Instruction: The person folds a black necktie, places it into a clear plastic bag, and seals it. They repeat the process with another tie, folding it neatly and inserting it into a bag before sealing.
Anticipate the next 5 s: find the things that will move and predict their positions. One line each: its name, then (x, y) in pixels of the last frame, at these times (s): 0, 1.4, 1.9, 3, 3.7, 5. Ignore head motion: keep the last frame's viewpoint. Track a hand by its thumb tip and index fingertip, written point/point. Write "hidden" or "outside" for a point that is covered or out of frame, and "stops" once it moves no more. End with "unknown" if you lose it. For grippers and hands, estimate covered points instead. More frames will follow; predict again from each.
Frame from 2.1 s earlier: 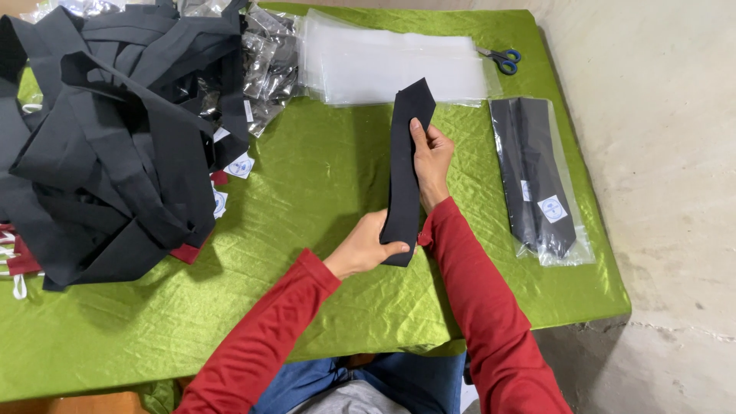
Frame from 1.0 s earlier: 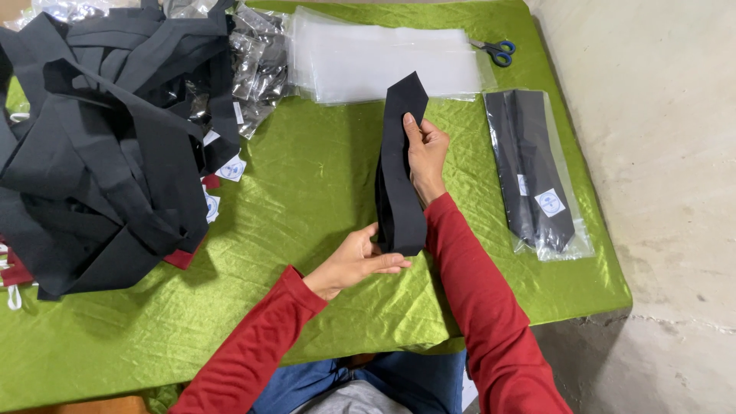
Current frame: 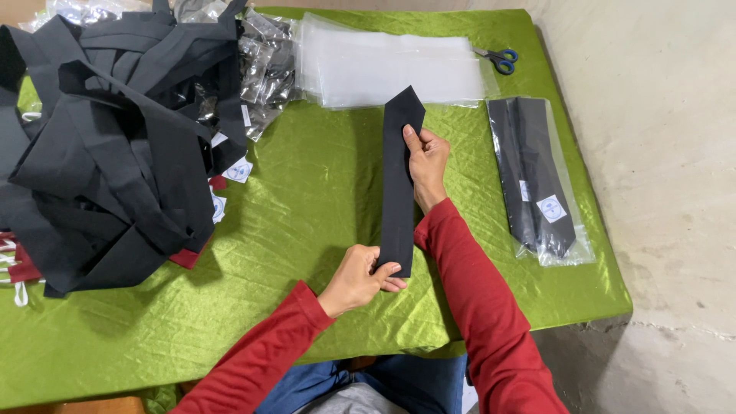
left hand: (395, 265)/(399, 263) (388, 256)/(369, 224) (384, 254)/(370, 239) (390, 263)/(388, 245) (396, 266)/(398, 273) (382, 264)/(389, 275)
right hand: (414, 128)/(411, 137) (409, 125)/(407, 124) (411, 123)/(411, 121) (415, 120)/(412, 124) (405, 129)/(416, 114) (409, 127)/(410, 121)

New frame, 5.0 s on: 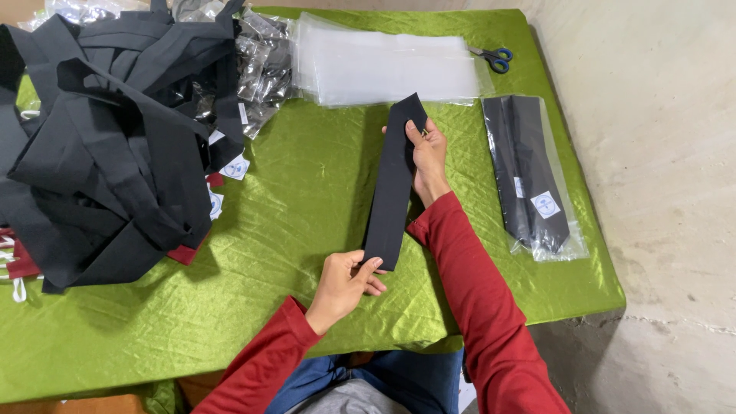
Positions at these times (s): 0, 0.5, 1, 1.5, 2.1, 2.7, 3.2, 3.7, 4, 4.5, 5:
folded black necktie: (393, 184) (393, 186) (393, 185) (392, 186) (393, 189) (399, 196) (378, 187) (377, 184) (374, 187) stops
left hand: (378, 258)/(385, 269) (377, 263)/(383, 274) (369, 263)/(378, 262) (368, 260)/(374, 260) (367, 269)/(352, 239) (399, 191)/(407, 191) (389, 181)/(383, 171) (361, 168)/(362, 156) (347, 162)/(366, 169) (348, 152)/(362, 162) (357, 157)/(357, 150)
right hand: (404, 122)/(405, 115) (407, 125)/(413, 111) (410, 123)/(419, 107) (409, 121)/(419, 106) (415, 120)/(424, 106) (411, 128)/(407, 104) (420, 119)/(395, 118) (398, 122)/(379, 134) (394, 131)/(385, 143) (402, 125)/(379, 137) (398, 129)/(406, 102)

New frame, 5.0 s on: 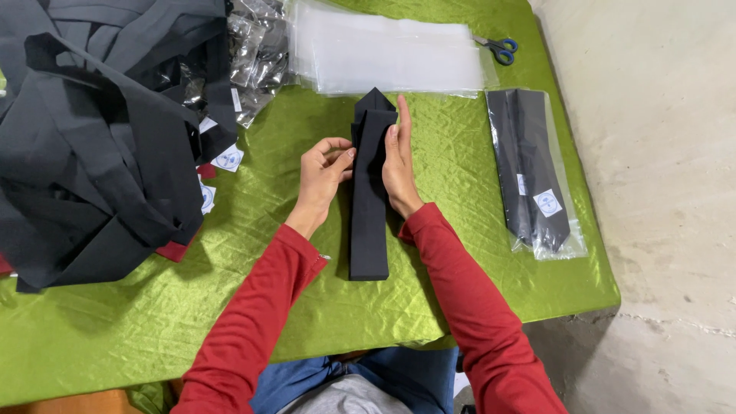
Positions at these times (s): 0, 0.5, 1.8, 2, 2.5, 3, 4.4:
folded black necktie: (369, 186) (371, 195) (367, 194) (364, 191) (359, 192) (333, 203) (367, 197)
left hand: (353, 152)/(352, 144) (362, 156)/(358, 141) (366, 159)/(356, 134) (366, 163)/(355, 130) (352, 161)/(350, 130) (339, 155)/(362, 158) (355, 164)/(347, 142)
right hand: (397, 124)/(405, 95) (380, 125)/(371, 119) (361, 132)/(364, 122) (368, 131)/(362, 112) (386, 123)/(359, 115) (353, 142)/(341, 135) (364, 135)/(361, 125)

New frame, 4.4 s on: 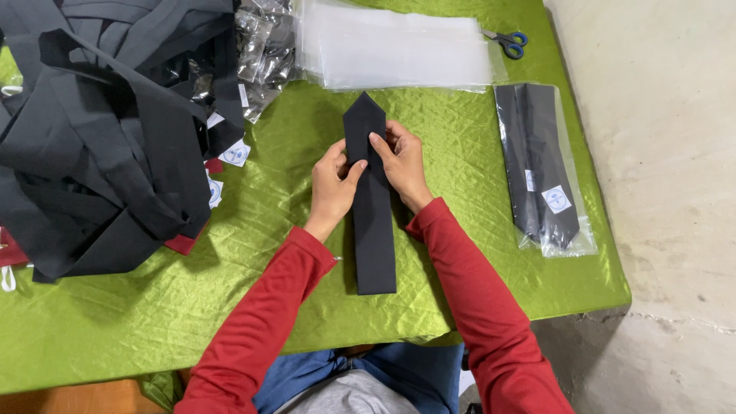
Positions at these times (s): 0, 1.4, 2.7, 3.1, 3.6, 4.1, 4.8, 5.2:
folded black necktie: (373, 195) (380, 201) (383, 208) stops
clear plastic bag: hidden hidden (416, 63) (416, 64) (416, 37) (387, 35) (357, 89) (358, 98)
left hand: (361, 162)/(352, 140) (356, 159)/(355, 144) (350, 159)/(354, 153) (352, 162)/(357, 156) (351, 158)/(358, 151) (318, 140)/(342, 126) (322, 124)/(360, 134) (357, 147)/(366, 127)
right hand: (370, 133)/(367, 123) (386, 138)/(384, 119) (396, 92)/(399, 81) (404, 82)/(409, 89) (424, 28)/(418, 28) outside (381, 68)/(377, 65) (364, 69)/(361, 49)

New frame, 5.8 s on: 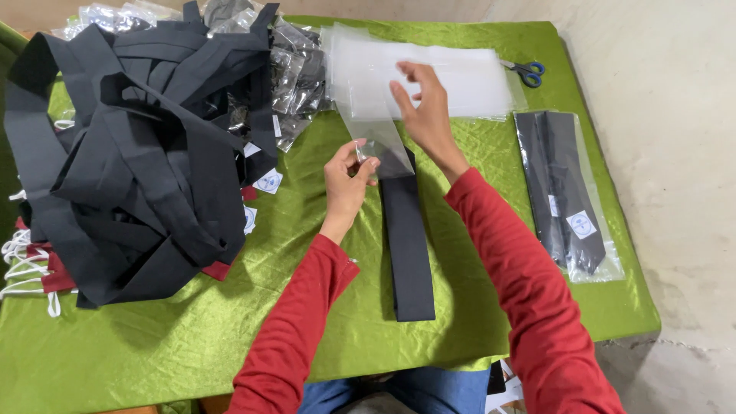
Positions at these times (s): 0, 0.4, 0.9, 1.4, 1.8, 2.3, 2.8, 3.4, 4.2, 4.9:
folded black necktie: (406, 230) (406, 230) (406, 230) (406, 234) (407, 226) (407, 226) (404, 239) (400, 250) stops
clear plastic bag: (366, 101) (367, 100) (371, 100) (372, 101) (370, 97) (372, 98) (368, 97) (384, 102) stops
white label with blue logo: (268, 181) (268, 181) (268, 181) (268, 181) (268, 181) (268, 181) (268, 181) hidden hidden (309, 148)
left hand: (376, 161)/(366, 141) (377, 159)/(365, 143) (377, 165)/(375, 162) (352, 156)/(353, 153) (353, 156)/(353, 151) (356, 171)/(361, 161) (380, 188)/(372, 178) (289, 168)/(285, 159) (264, 150)/(257, 118) (302, 153)/(304, 139)
right hand: (393, 83)/(396, 65) (407, 166)/(410, 158) (407, 157)/(411, 156) (393, 186)/(416, 170) (388, 186)/(411, 155) (385, 192)/(399, 145) (388, 185)/(391, 161) (399, 171)/(398, 160) (408, 161)/(411, 143) (417, 155)/(416, 144)

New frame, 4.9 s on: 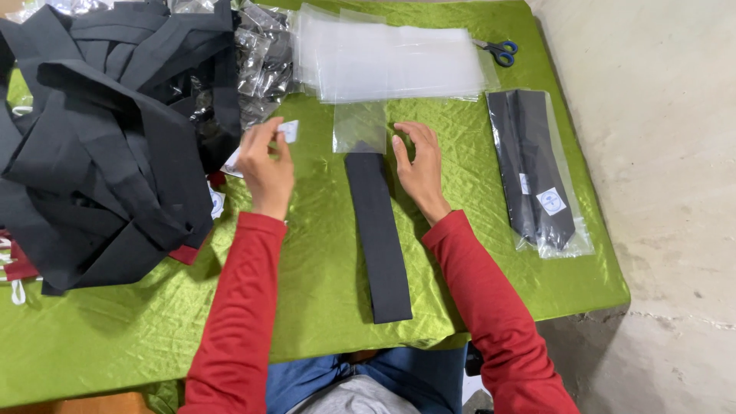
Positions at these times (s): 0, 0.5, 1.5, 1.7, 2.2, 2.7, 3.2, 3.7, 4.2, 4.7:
folded black necktie: (377, 231) (377, 231) (377, 231) (377, 231) (377, 231) (375, 237) (378, 237) (376, 240) (381, 243) (388, 243)
clear plastic bag: (361, 82) (361, 82) (361, 82) (361, 82) (361, 82) (357, 79) (357, 78) (357, 75) (372, 84) (377, 86)
white label with blue logo: (286, 131) (374, 170) (374, 172) (369, 174) (364, 175) (361, 182) (367, 178) stops
left hand: (281, 137)/(282, 122) (358, 163)/(356, 151) (348, 168)/(346, 157) (347, 170)/(340, 155) (354, 170)/(342, 156) (342, 141)/(333, 145) (346, 139)/(338, 142) (346, 131)/(341, 136) (346, 132)/(339, 141) (344, 130)/(338, 144)
right hand: (396, 137)/(395, 125) (373, 164)/(377, 169) (375, 164)/(376, 153) (371, 165)/(374, 154) (373, 169)/(383, 155) (368, 178)/(378, 170) (376, 169)/(389, 149) (370, 170)/(385, 155) (370, 171)/(382, 160) (374, 171)/(386, 163)

